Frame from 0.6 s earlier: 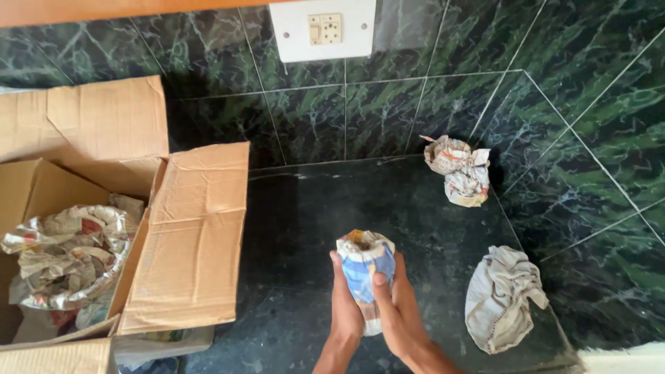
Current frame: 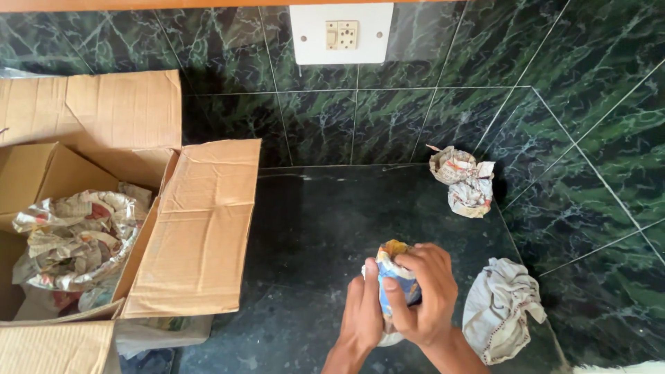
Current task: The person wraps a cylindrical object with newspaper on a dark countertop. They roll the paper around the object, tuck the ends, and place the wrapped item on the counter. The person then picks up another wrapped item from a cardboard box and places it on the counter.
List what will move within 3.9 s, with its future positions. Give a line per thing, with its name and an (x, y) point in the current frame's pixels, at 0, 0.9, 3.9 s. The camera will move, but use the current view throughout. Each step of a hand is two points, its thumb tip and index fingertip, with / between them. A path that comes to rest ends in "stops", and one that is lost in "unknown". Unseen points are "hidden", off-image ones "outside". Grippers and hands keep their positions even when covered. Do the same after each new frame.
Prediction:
cylinder wrapped in blue-printed newspaper: (395, 286) (401, 289) (510, 207)
left hand: (367, 262)/(394, 286) (381, 263)/(394, 299) unknown
right hand: (387, 277)/(399, 260) (404, 267)/(408, 274) (512, 243)/(534, 225)

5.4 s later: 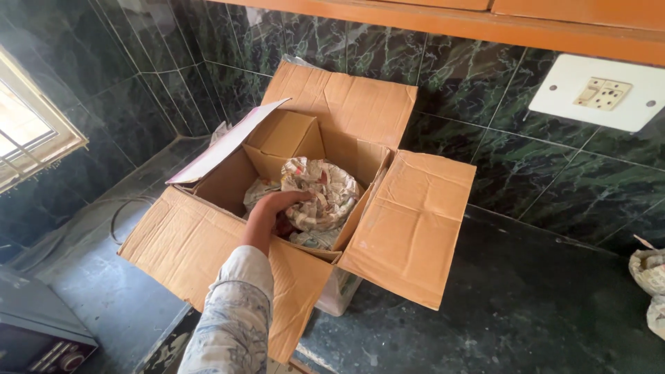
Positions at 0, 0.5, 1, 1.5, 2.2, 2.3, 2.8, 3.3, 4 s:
newspaper-wrapped bowl: (319, 193) (325, 190) (310, 156) (451, 206) outside outside outside outside outside
left hand: (310, 193)/(309, 202) (313, 187)/(300, 201) (300, 163)/(297, 169) (428, 206)/(426, 192) outside/(469, 342) outside/(505, 363) outside/(508, 363) outside/(470, 357) outside

